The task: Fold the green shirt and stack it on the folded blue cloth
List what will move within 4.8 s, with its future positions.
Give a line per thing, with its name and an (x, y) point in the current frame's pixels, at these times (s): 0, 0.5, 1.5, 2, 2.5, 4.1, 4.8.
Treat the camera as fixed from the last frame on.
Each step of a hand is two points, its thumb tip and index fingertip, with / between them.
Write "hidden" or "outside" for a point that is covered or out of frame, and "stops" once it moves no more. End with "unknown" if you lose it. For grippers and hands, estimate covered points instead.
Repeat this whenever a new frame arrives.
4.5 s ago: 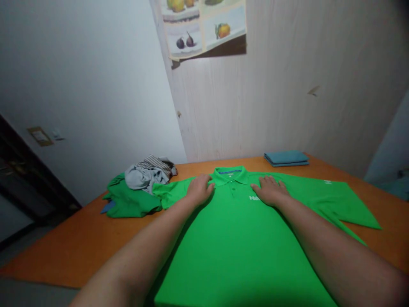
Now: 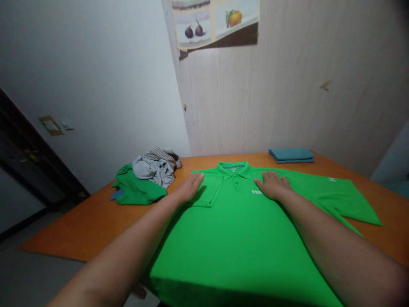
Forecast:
left hand: (202, 177)/(203, 177) (211, 174)/(210, 177) (223, 168)/(220, 169) (217, 166)/(216, 166) (228, 170)/(227, 171) (250, 201)/(242, 195) (248, 200)/(243, 193)
right hand: (256, 179)/(264, 174) (255, 179)/(263, 173) (255, 179)/(263, 173) (255, 179)/(263, 173) (254, 178)/(263, 173) (257, 176)/(264, 170) (253, 175)/(252, 172)

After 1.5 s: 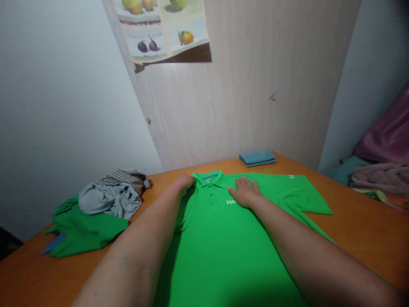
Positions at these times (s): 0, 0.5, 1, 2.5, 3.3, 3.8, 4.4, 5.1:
left hand: (198, 181)/(195, 183) (191, 181)/(190, 181) (202, 184)/(201, 184) (225, 215)/(218, 210) (224, 215)/(219, 207) stops
right hand: (229, 188)/(237, 180) (229, 188)/(237, 180) (229, 188)/(237, 180) (231, 186)/(237, 178) (227, 186)/(226, 181) (297, 181)/(310, 179) (281, 169)/(284, 166) (247, 203)/(243, 198)

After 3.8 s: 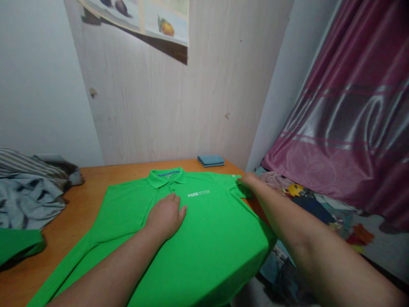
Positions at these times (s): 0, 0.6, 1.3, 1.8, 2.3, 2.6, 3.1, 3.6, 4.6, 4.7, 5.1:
right hand: (237, 179)/(244, 179) (230, 170)/(231, 168) (206, 196)/(202, 193) (222, 170)/(218, 169) (210, 185)/(211, 181) (203, 182)/(203, 178) (201, 178)/(201, 180) unknown

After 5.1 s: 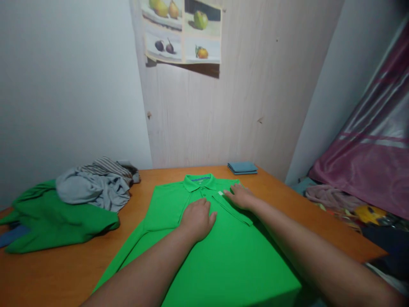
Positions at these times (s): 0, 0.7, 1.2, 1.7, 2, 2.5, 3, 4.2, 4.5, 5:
left hand: (216, 213)/(210, 207) (216, 214)/(208, 211) (188, 225)/(177, 209) (189, 221)/(177, 206) (188, 213)/(177, 201) unknown
right hand: (224, 192)/(231, 189) (231, 215)/(236, 202) (231, 214)/(235, 202) (229, 214)/(234, 201) (226, 207)/(231, 196) (219, 195)/(224, 187) (218, 192)/(223, 184) (251, 219)/(255, 208) (253, 230)/(255, 215) (250, 242)/(249, 223)

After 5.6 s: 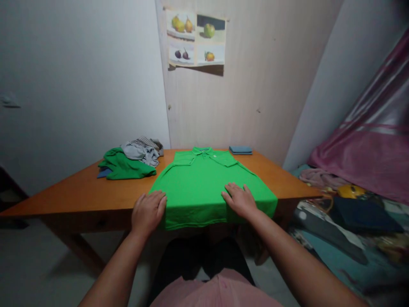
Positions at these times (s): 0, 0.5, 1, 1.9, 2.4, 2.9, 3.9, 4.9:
left hand: (166, 200)/(167, 195) (170, 200)/(170, 195) (160, 213)/(157, 198) (158, 228)/(160, 227) (141, 237)/(142, 224) (133, 246)/(134, 224) (141, 212)/(139, 203) (83, 207)/(77, 199)
right hand: (223, 194)/(224, 188) (242, 194)/(244, 187) (255, 204)/(255, 190) (267, 216)/(265, 214) (295, 226)/(291, 213) (305, 229)/(299, 210) (290, 198)/(291, 194) (335, 185)/(331, 182)

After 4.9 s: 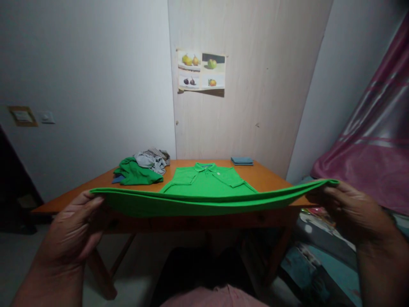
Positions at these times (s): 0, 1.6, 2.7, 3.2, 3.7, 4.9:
left hand: (110, 200)/(105, 194) (170, 159)/(169, 160) (171, 164)/(169, 164) (203, 169)/(202, 166) (202, 167)/(199, 165) (205, 171)/(198, 167)
right hand: (318, 188)/(316, 187) (241, 162)/(242, 162) (236, 165)/(236, 165) (211, 163)/(210, 163) (207, 170)/(210, 168) (210, 168)/(216, 165)

